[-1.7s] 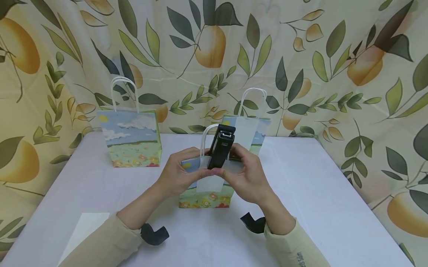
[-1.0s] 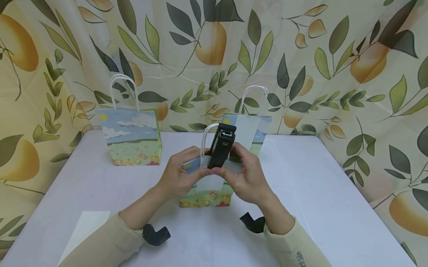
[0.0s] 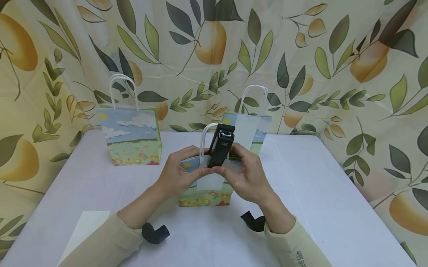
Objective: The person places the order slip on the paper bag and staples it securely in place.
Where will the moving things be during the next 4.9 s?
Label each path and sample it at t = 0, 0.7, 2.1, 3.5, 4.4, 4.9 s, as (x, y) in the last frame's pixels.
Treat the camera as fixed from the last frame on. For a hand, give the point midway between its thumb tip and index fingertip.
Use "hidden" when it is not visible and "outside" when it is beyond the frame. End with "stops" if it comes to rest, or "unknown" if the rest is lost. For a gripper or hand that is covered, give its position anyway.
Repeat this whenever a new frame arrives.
black stapler: (221, 145) (222, 154) (263, 134) (280, 127) (278, 140) (273, 150)
landscape-print paper bag: (206, 181) (207, 181) (198, 175) stops
white order slip: (210, 177) (211, 176) (201, 167) stops
left hand: (220, 162) (220, 164) (207, 153) stops
right hand: (222, 159) (225, 155) (270, 132) (291, 121) (290, 132) (283, 141)

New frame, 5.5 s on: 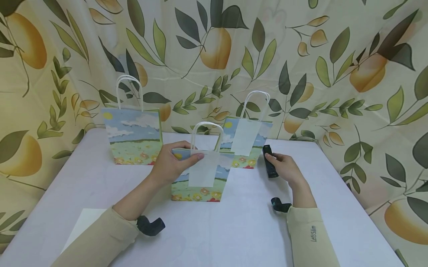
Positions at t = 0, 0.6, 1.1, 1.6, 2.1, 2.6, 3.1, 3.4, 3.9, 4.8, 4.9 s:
landscape-print paper bag: (201, 175) (200, 175) (201, 175) (200, 175) (201, 175) (201, 176) (201, 177) (198, 171) (194, 159) (184, 149) (186, 148)
white order slip: (203, 168) (204, 169) (204, 169) (204, 169) (204, 168) (204, 168) (203, 169) (200, 164) (197, 152) (187, 143) (187, 141)
left hand: (208, 157) (209, 157) (209, 157) (208, 158) (203, 166) (201, 173) (192, 184) (185, 181) (179, 177) (168, 170) (170, 169)

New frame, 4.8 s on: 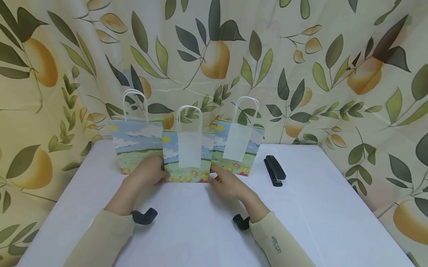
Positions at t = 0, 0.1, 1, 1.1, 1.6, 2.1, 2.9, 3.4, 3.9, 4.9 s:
landscape-print paper bag: (188, 156) (188, 155) (191, 147) (191, 148) (191, 156) stops
landscape-print paper bag: (137, 147) (137, 147) (137, 147) (137, 147) (137, 147) (137, 147) (139, 148) (136, 151) (131, 158) (174, 177)
white order slip: (190, 150) (190, 148) (192, 141) stops
left hand: (173, 177) (174, 176) (178, 174) (179, 175) (185, 173) (161, 166) (130, 162) (126, 164) (119, 173) (159, 190)
right hand: (213, 173) (214, 172) (217, 171) (217, 171) (212, 170) (195, 164) (172, 166) (169, 168) (170, 172) (206, 173)

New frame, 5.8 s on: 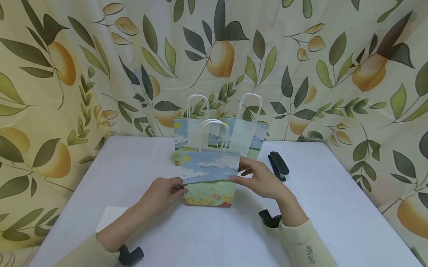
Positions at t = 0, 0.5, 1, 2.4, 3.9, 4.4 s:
white order slip: (110, 218) (110, 218) (110, 218) (110, 218) (110, 218) (133, 223)
left hand: (193, 193) (197, 185) (206, 158) (206, 163) (129, 210) (121, 219)
right hand: (237, 174) (242, 176) (244, 159) stops

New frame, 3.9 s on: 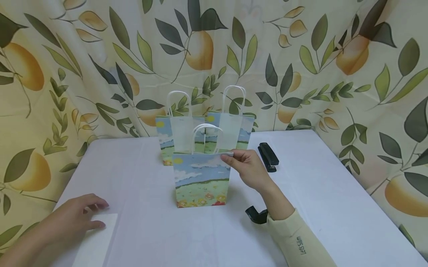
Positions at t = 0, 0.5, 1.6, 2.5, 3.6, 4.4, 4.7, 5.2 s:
white order slip: (96, 240) (96, 241) (101, 233) (116, 214) (168, 191) (186, 180) (193, 177) (198, 173)
left hand: (115, 216) (107, 225) (108, 213) (118, 198) (169, 176) (189, 162) (196, 159) (205, 159)

